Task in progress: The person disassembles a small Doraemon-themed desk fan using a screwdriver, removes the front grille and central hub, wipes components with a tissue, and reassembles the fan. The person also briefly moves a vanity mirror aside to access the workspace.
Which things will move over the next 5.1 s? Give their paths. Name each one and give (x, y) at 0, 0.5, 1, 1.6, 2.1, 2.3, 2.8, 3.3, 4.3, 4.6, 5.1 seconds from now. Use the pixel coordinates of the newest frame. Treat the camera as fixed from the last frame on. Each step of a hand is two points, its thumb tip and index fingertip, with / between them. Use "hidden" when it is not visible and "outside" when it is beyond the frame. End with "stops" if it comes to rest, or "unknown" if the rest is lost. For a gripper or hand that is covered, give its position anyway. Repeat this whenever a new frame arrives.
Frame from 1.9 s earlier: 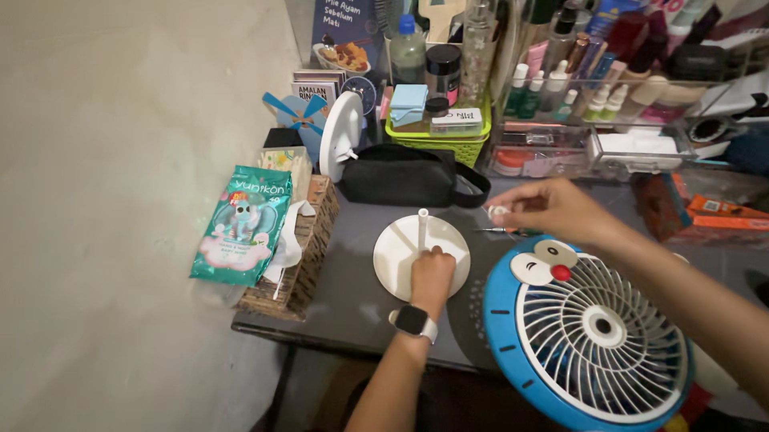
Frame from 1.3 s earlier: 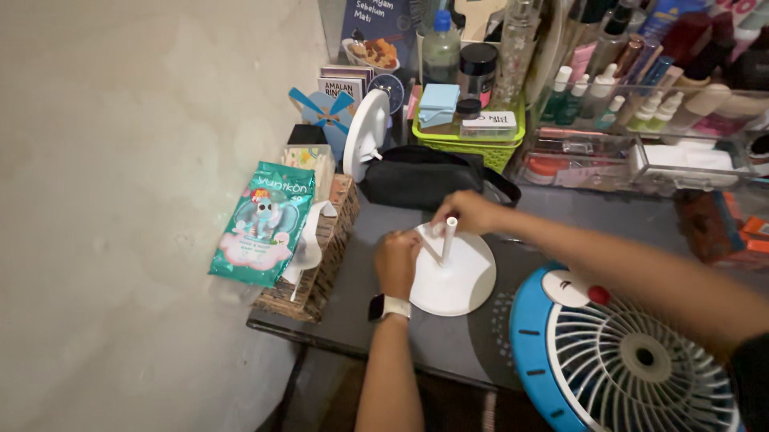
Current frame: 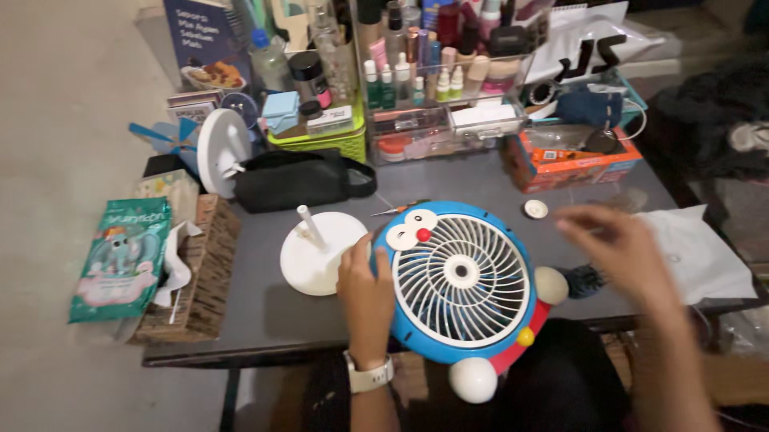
blue Doraemon desk fan: (459, 286) (454, 302) (470, 313) (473, 321) (469, 322) (469, 322) (469, 312) (484, 303) (493, 301) (473, 294) (443, 289)
white round fan grille: (461, 276) (461, 292) (477, 306) (480, 316) (476, 317) (476, 317) (476, 308) (491, 297) (503, 296) (482, 287) (449, 282)
left hand: (378, 245)/(371, 232) (419, 264)/(412, 254) (416, 261)/(413, 253) (413, 259)/(412, 258) (402, 263)/(394, 259) (393, 263)/(397, 259) (395, 262)/(393, 249) (392, 253)/(385, 236) (396, 255)/(375, 233) stops
right hand: (565, 231)/(562, 216) (479, 266)/(473, 252) (465, 278)/(467, 254) (519, 244)/(523, 232) (514, 253)/(505, 228) (514, 258)/(500, 225) (494, 236)/(495, 219) (410, 257)/(408, 212) (440, 221)/(431, 183) (554, 248)/(548, 231) (554, 291)/(548, 258)

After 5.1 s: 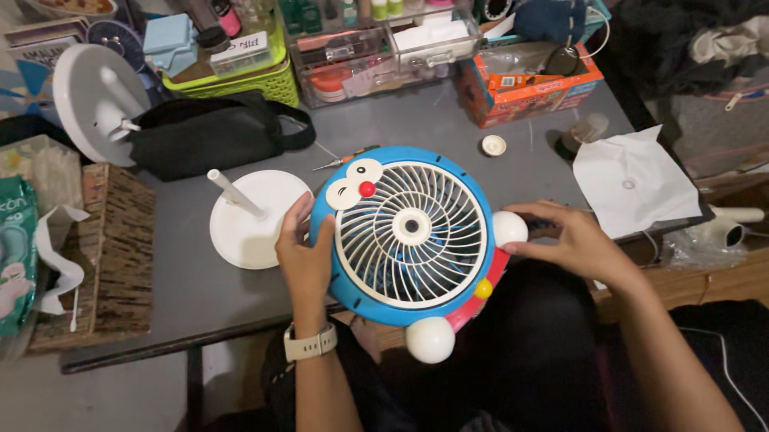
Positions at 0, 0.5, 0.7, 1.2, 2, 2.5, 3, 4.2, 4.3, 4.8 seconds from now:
blue Doraemon desk fan: (405, 238) (406, 241) (407, 242) (405, 234) (391, 225) (406, 235) (394, 237) (394, 243) (394, 242) (434, 229)
white round fan grille: (411, 230) (411, 235) (412, 236) (416, 242) (414, 237) (430, 249) (425, 262) (427, 258) (425, 255) (495, 192)
left hand: (330, 219)/(306, 195) (328, 221)/(308, 198) (330, 219)/(311, 202) (341, 219)/(312, 200) (344, 226)/(304, 203) (374, 239)/(328, 210) (376, 248)/(335, 206) (383, 246)/(340, 203) (376, 253)/(332, 198) (471, 322)/(406, 238)
right hand: (511, 250)/(505, 211) (517, 257)/(508, 217) (499, 250)/(495, 215) (496, 262)/(491, 221) (439, 263)/(440, 230) (441, 244)/(453, 182) (395, 251)/(418, 144) (488, 155)/(500, 115) (487, 161)/(491, 136) (454, 156)/(444, 130)

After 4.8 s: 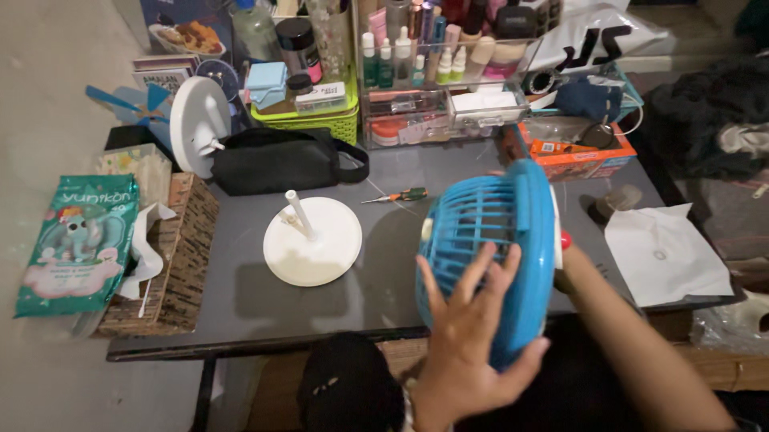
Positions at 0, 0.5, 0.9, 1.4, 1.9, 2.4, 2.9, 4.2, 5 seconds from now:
blue Doraemon desk fan: (495, 262) (519, 274) (545, 286) (538, 281) (501, 272) (446, 309) (428, 311) (432, 320) (433, 315)
white round fan grille: (556, 234) hidden hidden hidden hidden (479, 255) (453, 286) (552, 190) (645, 174)
left hand: (542, 344)/(501, 259) (624, 345)/(633, 263) (522, 271)/(498, 223) (498, 261)/(470, 224) (418, 205)/(432, 212) (373, 220)/(396, 230) (381, 233)/(424, 233) (352, 229)/(398, 243) (355, 228)/(398, 240)
right hand: (509, 202)/(497, 178) (509, 220)/(498, 201) (508, 219)/(495, 207) (653, 286)/(619, 265) (594, 283)/(589, 260) (515, 341)/(524, 316) (464, 385)/(477, 367) (607, 190)/(607, 174) (718, 183)/(714, 178)

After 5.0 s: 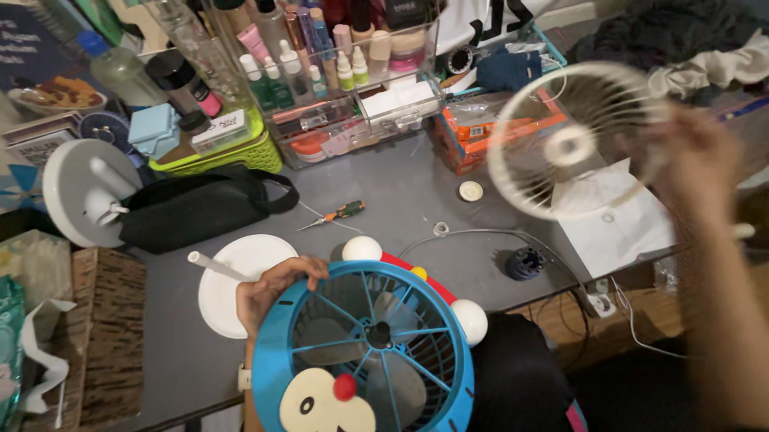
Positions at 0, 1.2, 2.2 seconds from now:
white round fan grille: (574, 144) (395, 174) (395, 174)
small clear ring washer: (441, 228) (419, 225) hidden
right hand: (655, 135)/(651, 131) (431, 229)/(438, 219) (464, 158)/(460, 154)

